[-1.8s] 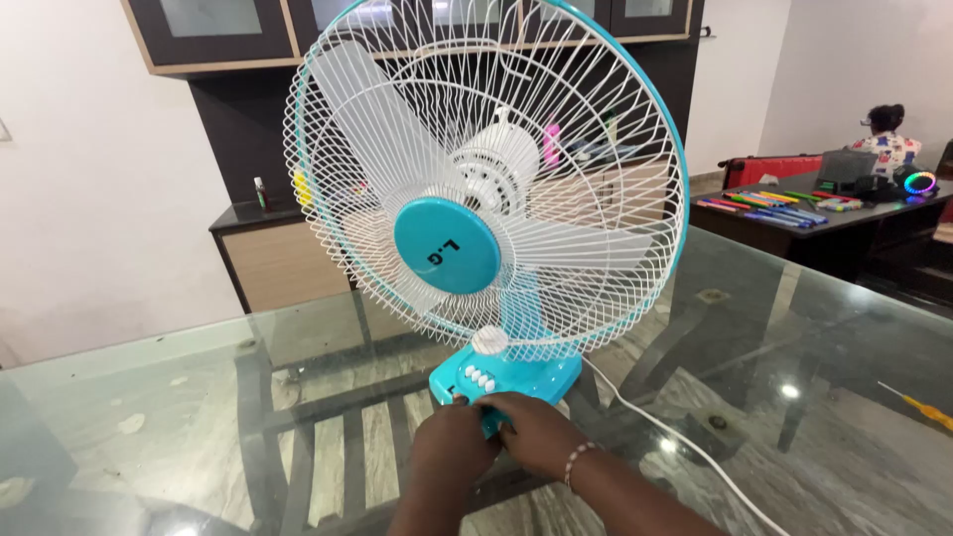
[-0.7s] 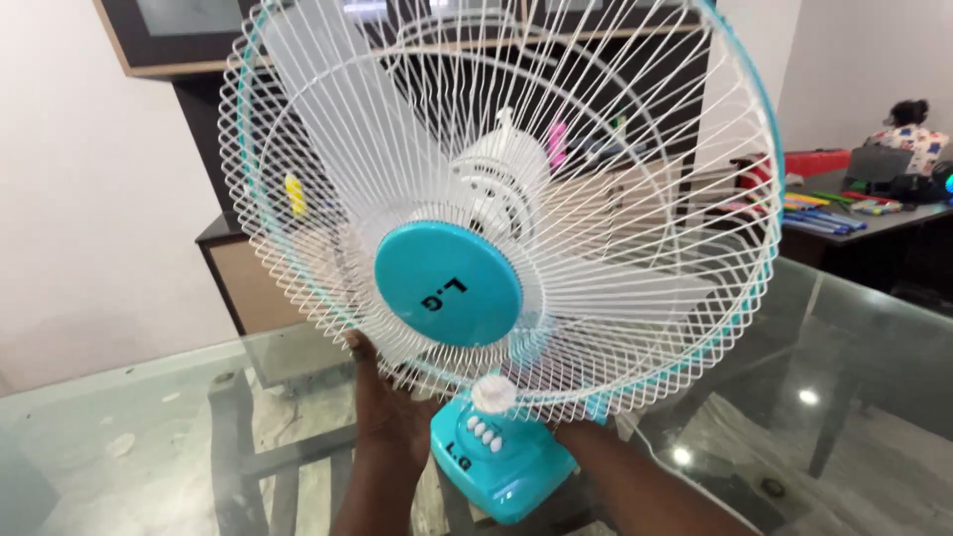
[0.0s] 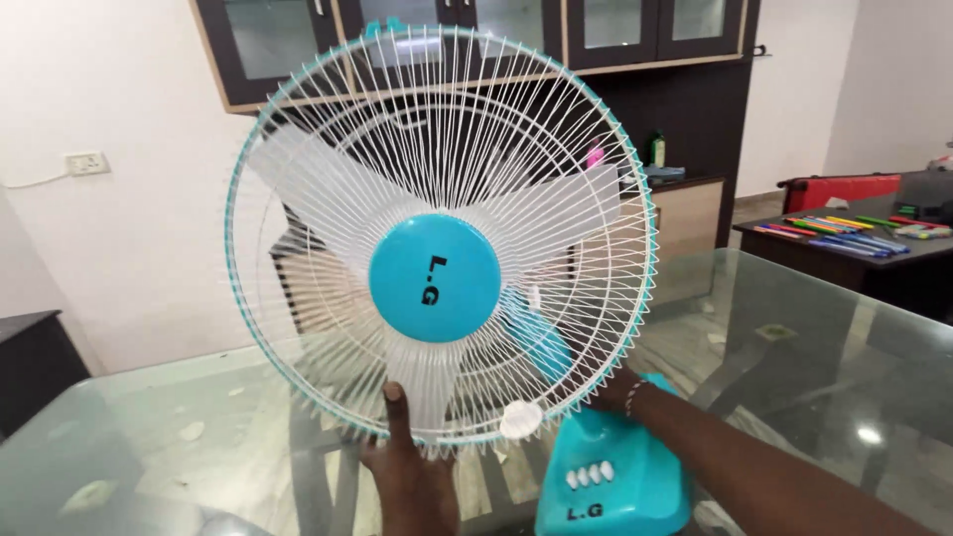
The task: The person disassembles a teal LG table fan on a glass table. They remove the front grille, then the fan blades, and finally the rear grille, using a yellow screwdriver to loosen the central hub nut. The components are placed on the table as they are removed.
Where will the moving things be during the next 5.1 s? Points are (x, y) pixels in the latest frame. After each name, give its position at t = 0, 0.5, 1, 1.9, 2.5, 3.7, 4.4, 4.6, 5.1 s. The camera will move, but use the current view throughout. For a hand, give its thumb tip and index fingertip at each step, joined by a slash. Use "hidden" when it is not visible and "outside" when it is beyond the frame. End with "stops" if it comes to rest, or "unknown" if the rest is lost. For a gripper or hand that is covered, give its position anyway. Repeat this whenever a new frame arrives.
teal and white table fan: (484, 283) (481, 292) (495, 265) (519, 283) (518, 295) (550, 283) (544, 292) (545, 289) (529, 279)
white front grille with teal LG badge: (435, 278) (445, 282) (473, 294) (477, 328) (477, 357) (499, 360) stops
teal grille retaining ring: (387, 30) (423, 2) outside (583, 15) (490, 57) (558, 20) (564, 26) (555, 12) outside
left hand: (392, 395)/(371, 407) (381, 400)/(338, 427) (379, 377)/(344, 368) (388, 400)/(343, 390) (372, 346)/(319, 341) (526, 44)/(519, 34) (529, 61)/(529, 40) (529, 38)/(536, 18) outside

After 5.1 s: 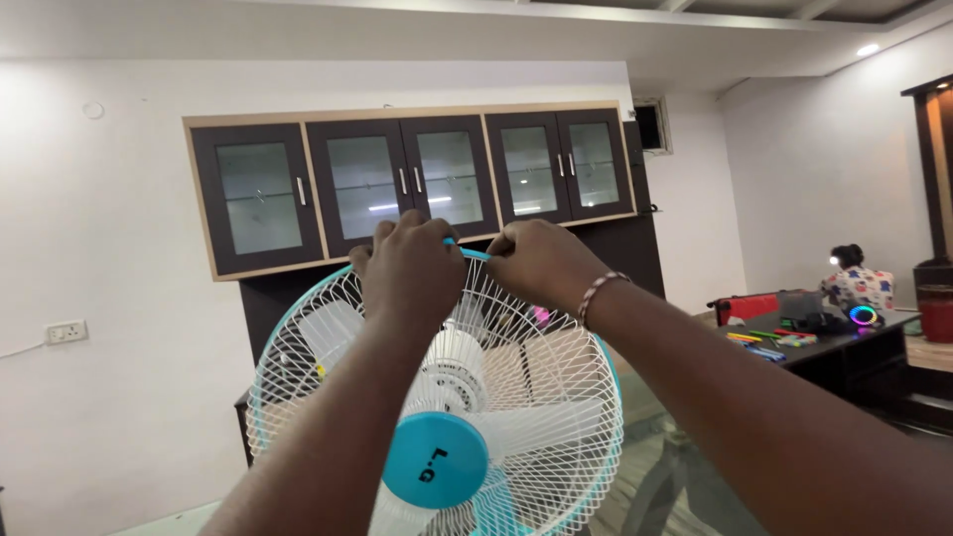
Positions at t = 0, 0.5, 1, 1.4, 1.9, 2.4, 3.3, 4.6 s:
teal and white table fan: (450, 409) (457, 411) (455, 410) (461, 407) (458, 402) (461, 399) (454, 399) (448, 385)
white front grille with teal LG badge: (435, 460) (433, 452) (433, 455) (438, 455) (435, 449) (438, 445) (430, 441) (429, 413)
teal grille retaining ring: (468, 253) (484, 253) (489, 259) (491, 257) (486, 255) (490, 254) (492, 247) (442, 249)
yellow screwdriver: hidden hidden hidden hidden hidden hidden (851, 533) (530, 253)
left hand: (453, 247)/(452, 243) (482, 250)/(465, 245) (477, 248)/(456, 247) (473, 244)/(454, 248) (469, 241)/(448, 241) (475, 242)/(453, 241) (479, 236)/(457, 245) (435, 257)/(429, 234)
right hand: (490, 264)/(499, 262) (496, 266)/(506, 259) (527, 285)/(524, 280) (521, 282)/(529, 274) (572, 335)/(565, 305) (571, 336)/(579, 319) outside (542, 266)/(529, 259)

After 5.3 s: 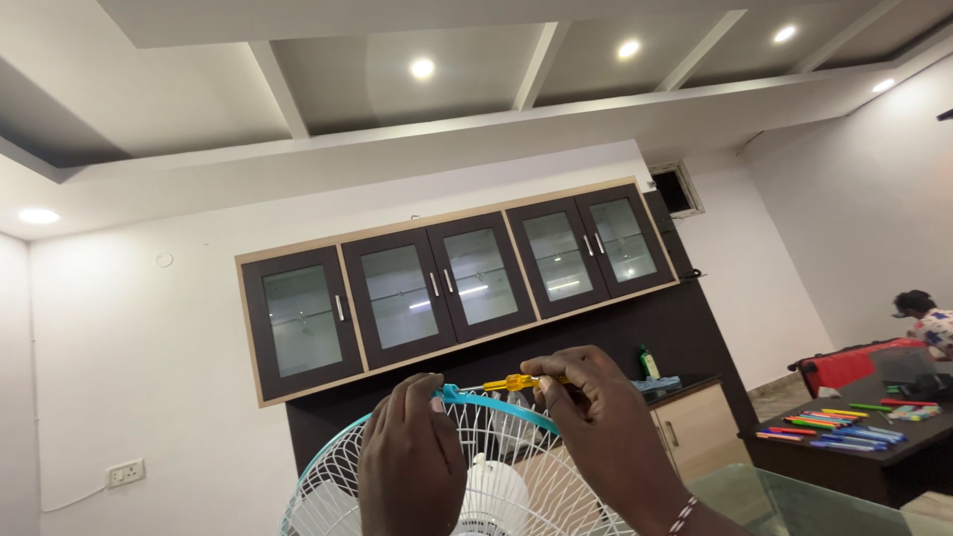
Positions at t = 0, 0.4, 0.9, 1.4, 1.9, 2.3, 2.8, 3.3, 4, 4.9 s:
teal and white table fan: (488, 514) (502, 512) (511, 502) outside outside outside outside stops
white front grille with teal LG badge: (479, 479) (490, 483) (494, 476) outside outside outside outside outside outside outside
yellow screwdriver: (517, 383) (524, 388) (533, 397) (523, 384) (511, 384) (509, 382) (512, 379) (510, 382) (514, 389) (518, 392)
right hand: (540, 377)/(528, 369) (543, 390)/(535, 378) (557, 389)/(553, 382) (545, 389)/(539, 369) (516, 392)/(518, 385) (517, 399)/(500, 375) (517, 404)/(491, 382) (514, 386)/(511, 377) (516, 395)/(513, 382) (518, 398)/(512, 387)

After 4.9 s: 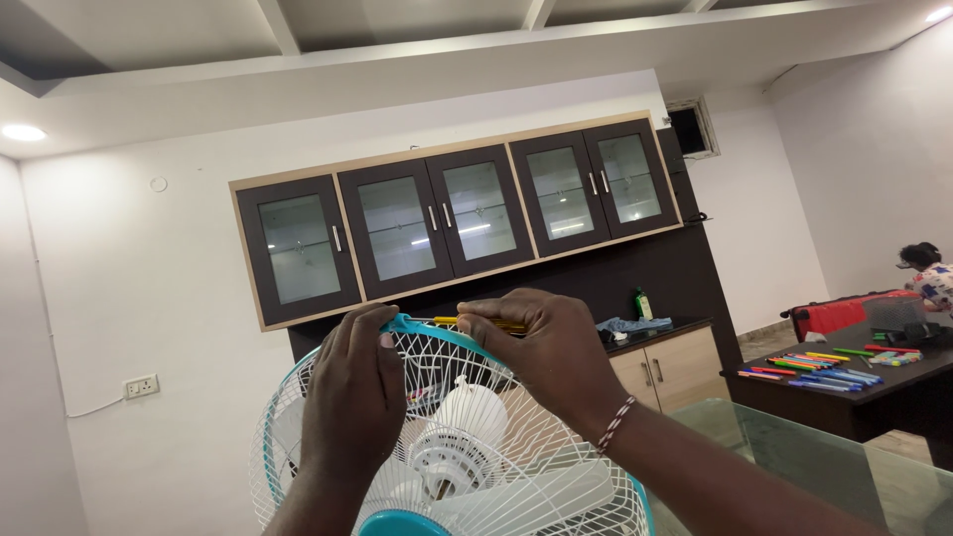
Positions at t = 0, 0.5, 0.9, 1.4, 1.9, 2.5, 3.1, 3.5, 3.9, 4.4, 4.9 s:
teal and white table fan: (453, 473) (460, 468) (459, 459) (450, 459) (453, 460) (445, 450) (430, 459) (425, 479) (435, 515) outside outside
teal grille retaining ring: (402, 323) (404, 322) (403, 315) (398, 320) (399, 321) (398, 315) (391, 306) (387, 304) (387, 291) (406, 284) (423, 291)
yellow screwdriver: (468, 322) (472, 316) (472, 310) (466, 314) (458, 316) (462, 305) (446, 307) (603, 380) outside outside outside
left hand: (384, 336)/(389, 315) (388, 334)/(392, 315) (393, 317)/(391, 310) (394, 324)/(388, 316) (392, 323)/(389, 316) (389, 318)/(392, 311) (383, 311)/(387, 302) (373, 308)/(378, 299) (375, 292)/(377, 280) (392, 284)/(397, 271) (461, 355)/(426, 267)
right hand: (466, 326)/(464, 317) (459, 323)/(465, 317) (454, 319)/(456, 302) (450, 327)/(450, 313) (447, 342)/(433, 324) (455, 318)/(454, 299) (464, 316)/(454, 304) (618, 374)/(616, 359) outside outside (636, 336)/(627, 333)

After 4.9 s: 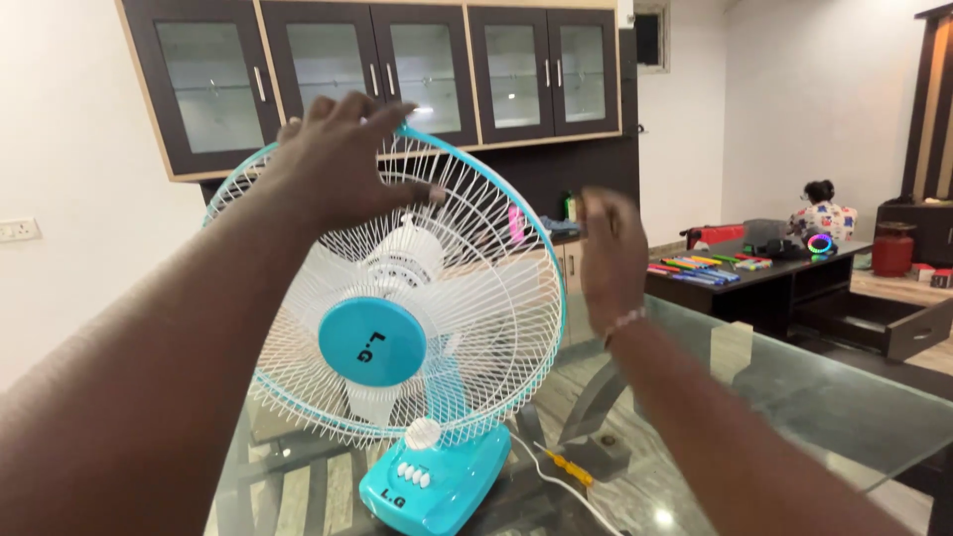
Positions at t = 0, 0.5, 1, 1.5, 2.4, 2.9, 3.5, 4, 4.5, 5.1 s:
white front grille with teal LG badge: (372, 341) (355, 346) (359, 347) (362, 344) (393, 445) (453, 505) (462, 455) (468, 511) outside outside
teal grille retaining ring: (405, 130) (398, 146) (403, 150) (406, 146) (420, 176) (428, 253) (450, 297) (453, 326) (442, 387) (356, 499)
left hand: (440, 196)/(407, 108) (410, 220)/(409, 140) (412, 218)/(408, 136) (413, 217)/(405, 135) (411, 209)/(411, 133) (399, 275)/(414, 242) (383, 319)/(417, 284) (365, 362)/(386, 310) (336, 431)/(345, 420) outside
right hand: (592, 204)/(582, 205) (407, 151)/(423, 148) (420, 160)/(437, 174) (421, 163)/(441, 157) (452, 203)/(474, 162) (484, 315)/(534, 253) (530, 348)/(540, 348) (533, 376)/(541, 351) (543, 437)/(554, 438) (507, 493)/(526, 491)

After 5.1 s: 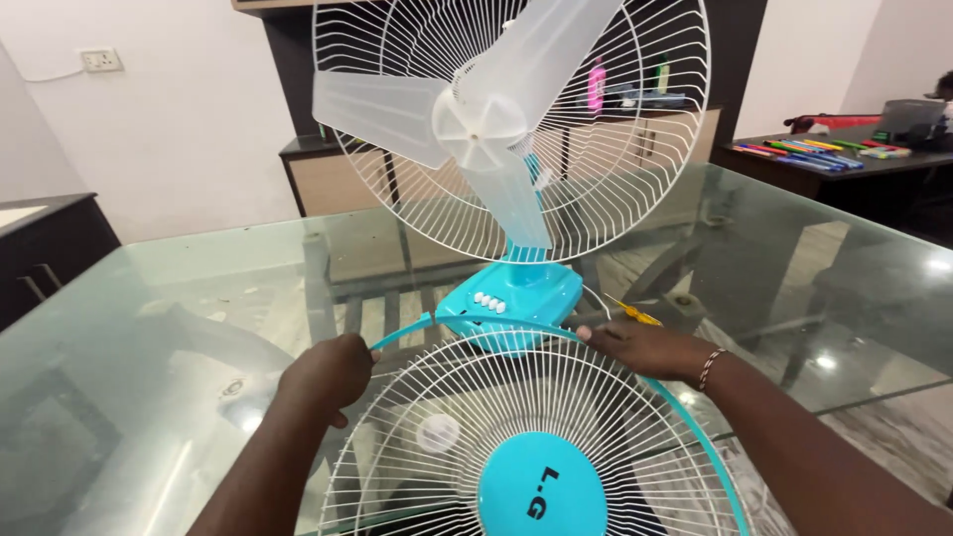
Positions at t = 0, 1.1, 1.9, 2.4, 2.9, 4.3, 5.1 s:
white front grille with teal LG badge: (541, 488) (150, 402) (149, 317) (190, 349) (193, 348) (226, 308) (226, 308)
teal grille retaining ring: (436, 317) outside (28, 353) (107, 486) (236, 462) (273, 412) (273, 412)
round white hub nut: (438, 433) (438, 433) (438, 433) (438, 433) (438, 433) (256, 346) (254, 336)
left hand: (375, 357)/(365, 373) outside outside (82, 498)/(53, 490) (201, 471)/(150, 463) (259, 398)/(210, 376) (415, 347)/(393, 326)
right hand: (580, 330)/(591, 337) (237, 117)/(326, 166) (142, 356)/(202, 318) (280, 394)/(276, 373) (375, 386)/(355, 335) (263, 350)/(264, 344) (477, 312)/(473, 304)

